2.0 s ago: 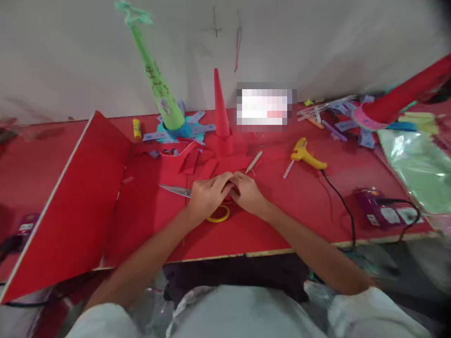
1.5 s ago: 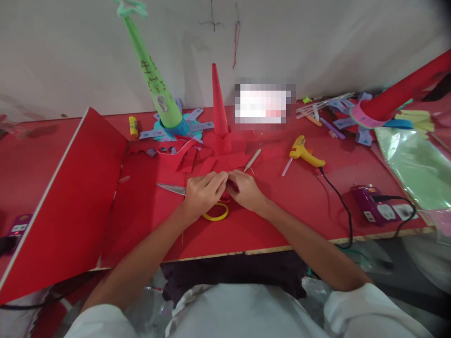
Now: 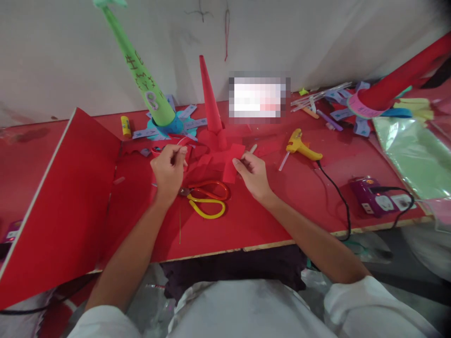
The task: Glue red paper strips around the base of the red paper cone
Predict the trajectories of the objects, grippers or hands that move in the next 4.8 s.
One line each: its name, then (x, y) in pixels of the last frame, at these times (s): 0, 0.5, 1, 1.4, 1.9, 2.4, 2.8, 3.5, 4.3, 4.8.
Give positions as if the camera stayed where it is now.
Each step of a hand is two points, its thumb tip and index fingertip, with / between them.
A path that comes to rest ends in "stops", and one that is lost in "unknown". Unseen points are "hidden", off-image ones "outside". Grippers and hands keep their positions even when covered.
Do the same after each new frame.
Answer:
stack of short red paper strips: (233, 163) (234, 164) (233, 164) (234, 164) (233, 164) (221, 167) (262, 138) (234, 159) (222, 166) (226, 164)
short red paper strip: (202, 164) (202, 164) (202, 164) (202, 164) (202, 164) (202, 164) (202, 164) (203, 155) (220, 166) hidden
left hand: (186, 147)/(187, 155) (183, 151)/(190, 146) (195, 152)/(195, 154) (200, 155)/(190, 170) (197, 156)/(200, 159) (215, 169)/(214, 171) (193, 154)/(195, 152) (205, 162)/(203, 155) (221, 168)/(220, 163) (191, 164)/(188, 157)
right hand: (233, 159)/(237, 167) (233, 159)/(236, 167) (234, 159)/(235, 166) (234, 159)/(236, 166) (233, 159)/(234, 166) (222, 174)/(222, 178) (258, 143)/(260, 155) (236, 157)/(242, 168) (223, 172)/(228, 175) (228, 168)/(236, 173)

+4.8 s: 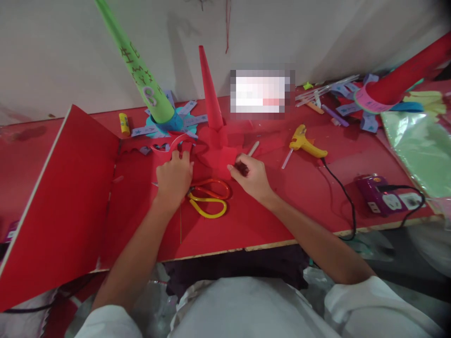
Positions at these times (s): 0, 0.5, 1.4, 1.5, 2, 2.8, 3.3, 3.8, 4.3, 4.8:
short red paper strip: (185, 153) (198, 155) (211, 159) (213, 160) (213, 166) hidden hidden hidden hidden hidden
left hand: (191, 162)/(188, 155) (193, 157)/(197, 153) (207, 162)/(208, 155) (203, 163)/(212, 161) (210, 163)/(210, 161) (218, 169)/(218, 153) (217, 168)/(214, 160) (212, 167)/(214, 163) (210, 164)/(214, 162) (205, 160)/(206, 153)
right hand: (229, 166)/(238, 172) (225, 166)/(231, 171) (227, 164)/(234, 168) (230, 161)/(238, 166) (230, 162)/(237, 167) (223, 166)/(225, 170) (234, 155)/(237, 160) (227, 162)/(231, 168) (232, 158)/(230, 158) (236, 155)/(234, 155)

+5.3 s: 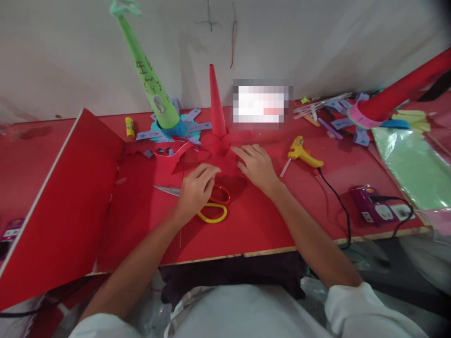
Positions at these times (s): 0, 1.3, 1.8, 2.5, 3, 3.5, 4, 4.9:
long red paper strip: (222, 165) (217, 164) (203, 175) (164, 155) (138, 151) (167, 159) (220, 190) (239, 187)
yellow and red handled scissors: (189, 195) (189, 195) (189, 195) (189, 195) (190, 195) (175, 193) stops
left hand: (212, 176)/(222, 173) (203, 169)/(202, 158) (195, 166)/(183, 168) (159, 146)/(152, 153) (129, 144)/(118, 147) (175, 156)/(173, 161) (222, 182)/(216, 184) (227, 193)/(237, 194)
right hand: (240, 159)/(233, 148) (241, 165)/(228, 161) (216, 181)/(213, 172) (206, 211)/(201, 195) (207, 211)/(201, 202) (184, 214)/(178, 213) (261, 166)/(251, 165) (245, 166)/(245, 171)

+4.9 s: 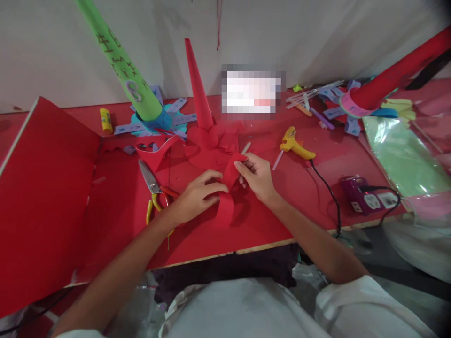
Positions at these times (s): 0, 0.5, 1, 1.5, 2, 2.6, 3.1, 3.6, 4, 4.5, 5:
long red paper strip: (228, 185) (226, 177) (224, 181) (221, 173) (220, 172) (219, 170) (219, 170) (219, 170) (218, 169) (222, 166) (223, 166)
left hand: (216, 191)/(227, 192) (221, 185)/(219, 185) (222, 185)/(218, 173) (216, 179)/(214, 173) (212, 175)/(210, 170) (209, 172)/(205, 168) (209, 172)/(203, 167) (206, 171)/(203, 167) (206, 168)/(200, 167) (208, 171)/(204, 174) (206, 170)/(204, 174)
right hand: (234, 162)/(236, 167) (236, 164)/(225, 170) (226, 169)/(225, 171) (228, 168)/(230, 167) (227, 166)/(229, 173) (230, 165)/(229, 170) (230, 164)/(229, 172) (231, 164)/(228, 167) (232, 164)/(229, 166) (237, 160)/(234, 163) (238, 160)/(235, 163)

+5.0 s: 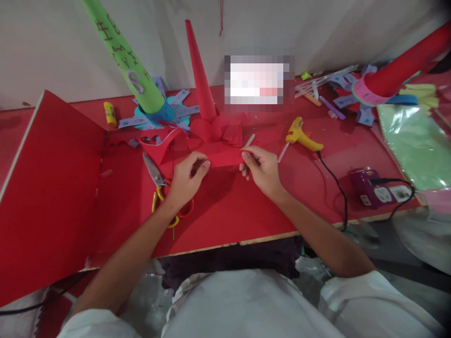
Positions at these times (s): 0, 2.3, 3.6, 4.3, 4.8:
long red paper strip: (225, 158) (216, 182) stops
yellow hot glue gun: (300, 136) hidden (269, 148) (257, 156) (246, 162)
left hand: (209, 162)/(207, 167) (218, 173)/(217, 174) (218, 179)/(221, 169) (211, 182)/(218, 179) (204, 189)/(218, 180)

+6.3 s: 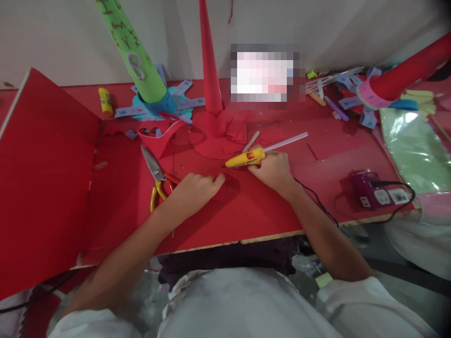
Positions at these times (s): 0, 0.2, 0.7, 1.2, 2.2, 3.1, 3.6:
yellow hot glue gun: (248, 158) (249, 158) (248, 158) (245, 158) (248, 159) (253, 159) (272, 140)
right hand: (255, 164)/(255, 162) (255, 164)/(256, 161) (252, 164)/(255, 161) (251, 163)/(251, 158) (255, 163)/(251, 153) (253, 164)/(252, 152) (267, 148)/(274, 150)

